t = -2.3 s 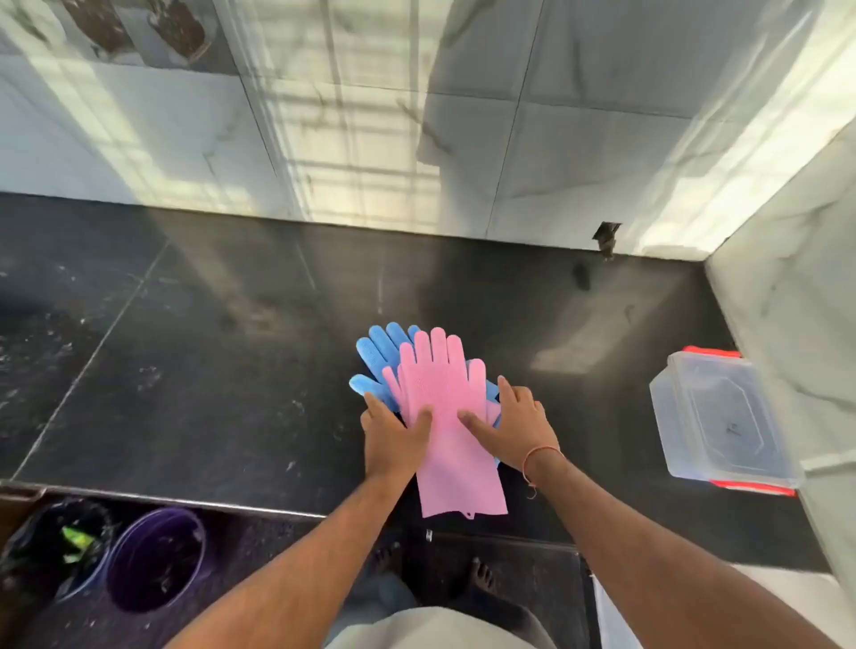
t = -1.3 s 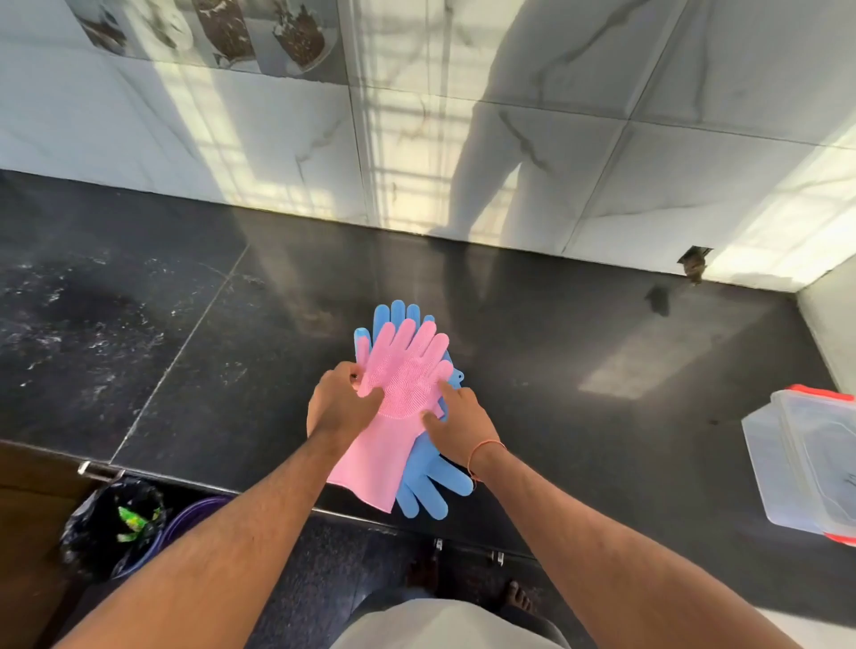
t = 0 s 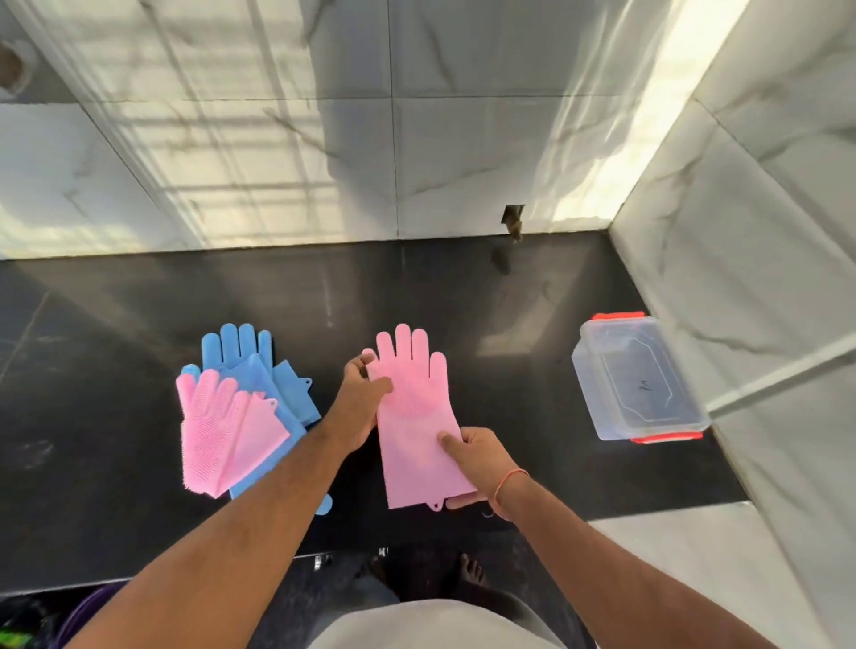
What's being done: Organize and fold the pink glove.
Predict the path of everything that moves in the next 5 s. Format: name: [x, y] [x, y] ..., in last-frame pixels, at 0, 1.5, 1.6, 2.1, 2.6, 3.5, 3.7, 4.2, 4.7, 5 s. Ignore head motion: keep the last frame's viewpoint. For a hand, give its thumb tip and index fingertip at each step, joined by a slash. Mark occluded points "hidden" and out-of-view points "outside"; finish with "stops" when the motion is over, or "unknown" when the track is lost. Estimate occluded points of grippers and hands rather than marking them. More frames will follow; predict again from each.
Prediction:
pink rubber glove: [227, 435] [227, 435] [227, 435] [225, 433] [212, 422] [464, 411] [500, 437] [509, 420] stops
left hand: [388, 386]/[377, 358] [406, 409]/[403, 370] [402, 404]/[399, 364] [188, 411]/[169, 375] [183, 407]/[191, 417] [453, 347]/[443, 306] [491, 370]/[483, 335] [484, 352]/[459, 324] [429, 393]/[419, 350] [437, 392]/[423, 355]
right hand: [442, 433]/[436, 451] [408, 418]/[413, 381] [403, 412]/[404, 374] [236, 424]/[254, 416] [205, 414]/[223, 422] [456, 396]/[477, 348] [495, 454]/[502, 396] [524, 423]/[532, 396] [502, 397]/[506, 361] [477, 378]/[483, 341]

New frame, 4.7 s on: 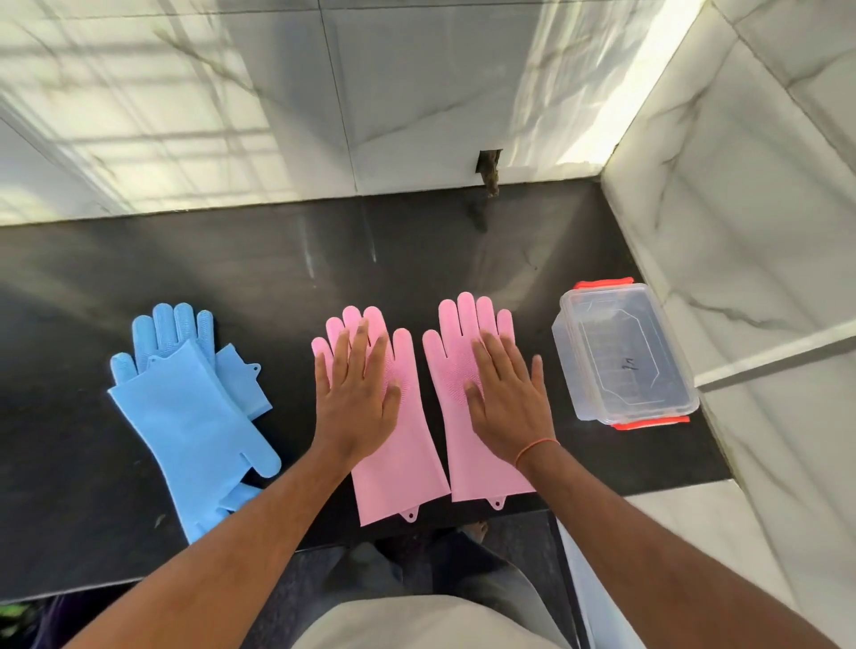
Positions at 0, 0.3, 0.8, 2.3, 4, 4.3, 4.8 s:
pink rubber glove: [479, 401] [479, 401] [479, 401] [479, 410] [373, 409] [366, 417] [373, 414]
left hand: [390, 378]/[378, 330] [400, 376]/[385, 333] [399, 379]/[388, 332] [501, 361]/[493, 318] [326, 358]/[322, 343] [323, 399]/[322, 353] [355, 443]/[367, 421]
right hand: [472, 380]/[478, 339] [446, 358]/[453, 315] [444, 354]/[452, 313] [507, 462]/[519, 452] [356, 518]/[352, 498] [393, 492]/[383, 477] [431, 466]/[414, 451]

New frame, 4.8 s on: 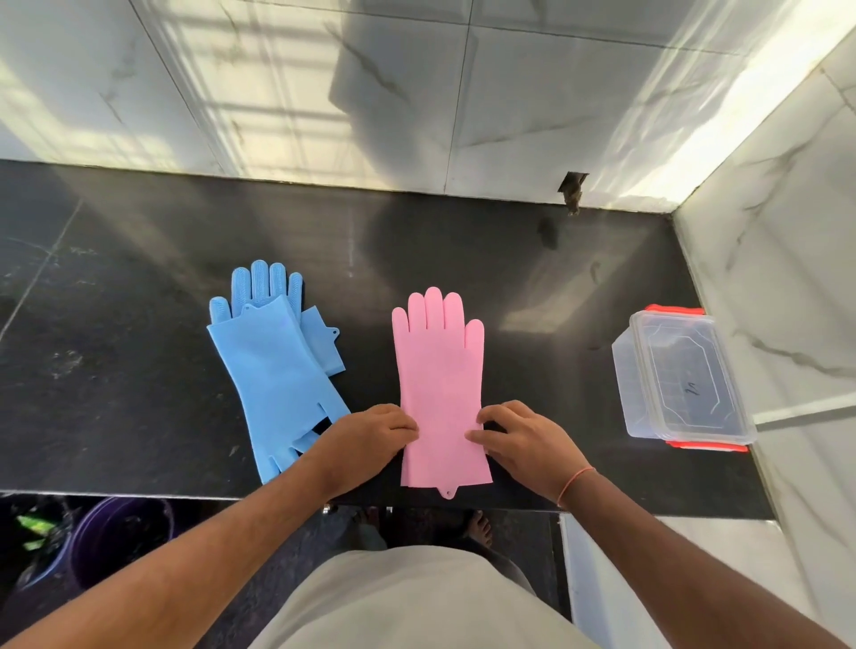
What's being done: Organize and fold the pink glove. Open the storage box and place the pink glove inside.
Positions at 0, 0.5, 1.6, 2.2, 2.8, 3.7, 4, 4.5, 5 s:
pink rubber glove: hidden [426, 485] [438, 397] [444, 415] stops
pink rubber glove: [441, 391] [447, 399] [439, 373] [444, 361] stops
clear plastic box with red latches: [673, 381] [673, 381] [673, 381] [673, 381] [673, 381] [669, 386] [632, 375] [572, 366] [565, 369]
clear plastic lid: [690, 377] [690, 377] [690, 377] [690, 377] [690, 377] [692, 386] [655, 372] [585, 358] [575, 362]
left hand: [420, 414]/[431, 397] [405, 451]/[415, 444] [403, 391]/[393, 391] [429, 402]/[419, 357] [447, 387]/[445, 344] [670, 319]/[664, 294] [613, 309]/[605, 321] [527, 319]/[513, 343] [503, 328]/[503, 350]
right hand: [486, 450]/[471, 433] [483, 454]/[474, 447] [484, 386]/[484, 378] [446, 401]/[449, 356] [467, 389]/[478, 347] [706, 447]/[697, 451] [704, 419]/[678, 429] [661, 375]/[636, 396] [661, 378]/[635, 403]

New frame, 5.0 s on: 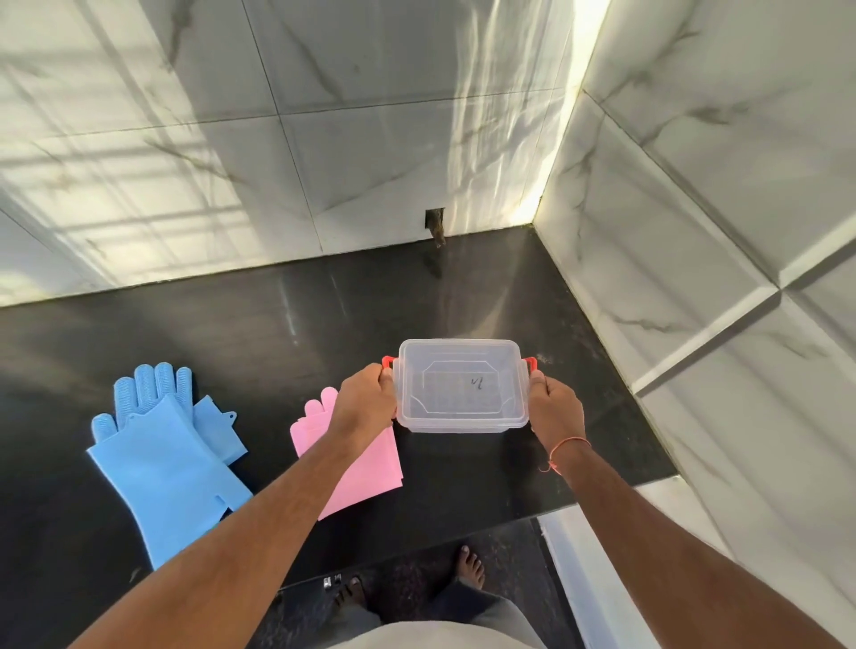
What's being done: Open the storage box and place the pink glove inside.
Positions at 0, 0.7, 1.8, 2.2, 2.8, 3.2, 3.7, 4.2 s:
clear plastic box with red latches: [460, 388] [448, 388] [455, 396] [464, 406] [465, 386] [469, 386] [478, 385] [477, 385]
clear plastic lid: [460, 380] [452, 379] [454, 382] [460, 376] [535, 358] [543, 377] [563, 371] [560, 374]
left hand: [384, 368]/[390, 387] [435, 430]/[405, 337] [432, 421]/[434, 371] [430, 413]/[427, 386] [407, 363]/[419, 368] [412, 368]/[429, 375] [426, 369]/[434, 367] [420, 369]/[421, 361]
right hand: [537, 373]/[523, 402] [455, 440]/[446, 338] [445, 430]/[451, 346] [450, 410]/[456, 346] [537, 335]/[508, 346] [547, 374]/[545, 370] [589, 371]/[596, 368] [589, 383]/[609, 365]

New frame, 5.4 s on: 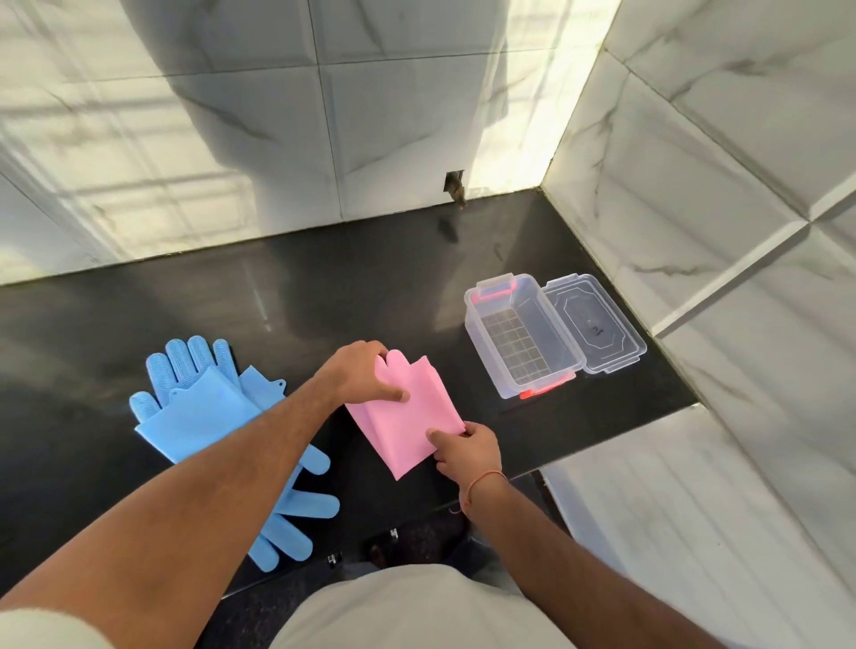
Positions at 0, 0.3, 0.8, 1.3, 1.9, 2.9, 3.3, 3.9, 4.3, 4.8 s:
pink rubber glove: [408, 418] [403, 419] [421, 394] [503, 321] [525, 326] [520, 341] [518, 344] [513, 357] stops
pink rubber glove: [397, 379] [392, 382] [389, 366] [478, 282] [514, 290] [510, 314] stops
left hand: [406, 397]/[384, 363] [393, 395]/[383, 372] [407, 372]/[400, 357] [499, 285]/[490, 261] [529, 294]/[525, 270] [516, 324]/[507, 283] [513, 332]/[505, 283] [509, 338]/[498, 327] [494, 339]/[488, 340] [501, 324]/[493, 324]
right hand: [431, 429]/[449, 426] [415, 428]/[432, 421] [431, 398]/[455, 372] [516, 328]/[542, 312] [531, 341]/[551, 333] [526, 320]/[510, 275] [520, 330]/[502, 283] [523, 361]/[496, 314] stops

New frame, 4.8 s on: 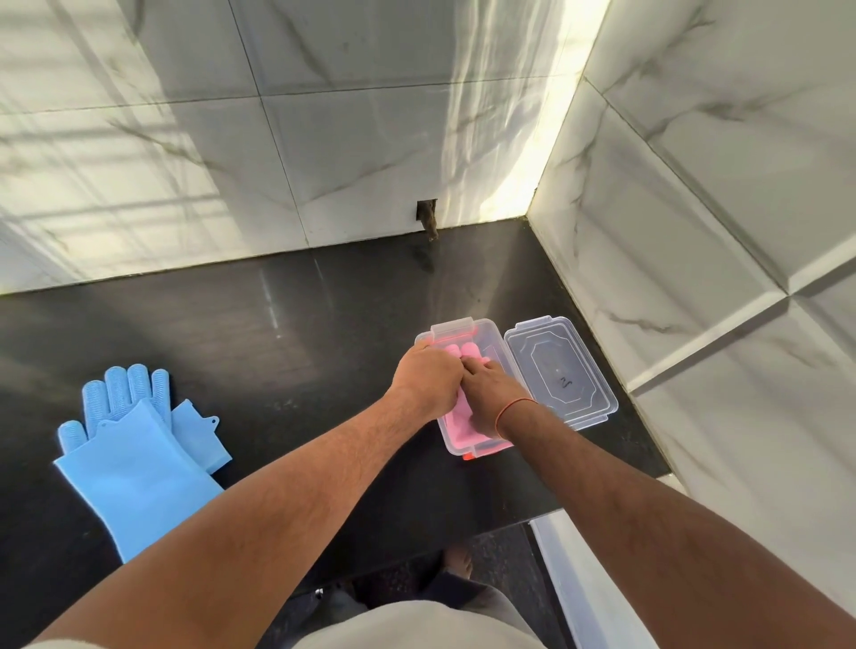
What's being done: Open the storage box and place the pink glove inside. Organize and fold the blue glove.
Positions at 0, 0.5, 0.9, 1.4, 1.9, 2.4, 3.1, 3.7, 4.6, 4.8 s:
pink rubber glove: [461, 408] [473, 403] [490, 396] stops
blue rubber glove: [136, 478] [136, 478] [136, 478] [131, 514] [152, 503] [178, 461] [297, 480] [306, 458] [302, 463] [292, 462]
left hand: [450, 372]/[445, 370] [418, 380]/[426, 340] [298, 409]/[299, 358] [118, 520]/[105, 472] [146, 481]/[177, 437] [215, 406]/[214, 357] [292, 416]/[302, 405] [281, 399]/[263, 361] [249, 391]/[246, 355] [184, 396]/[194, 365]
right hand: [466, 414]/[449, 358] [463, 364]/[459, 340] [298, 398]/[302, 359] [173, 523]/[212, 511] [164, 466]/[149, 454] [208, 383]/[214, 391] [286, 470]/[288, 436] [339, 511]/[348, 503] [326, 511]/[356, 497] [282, 496]/[299, 491]

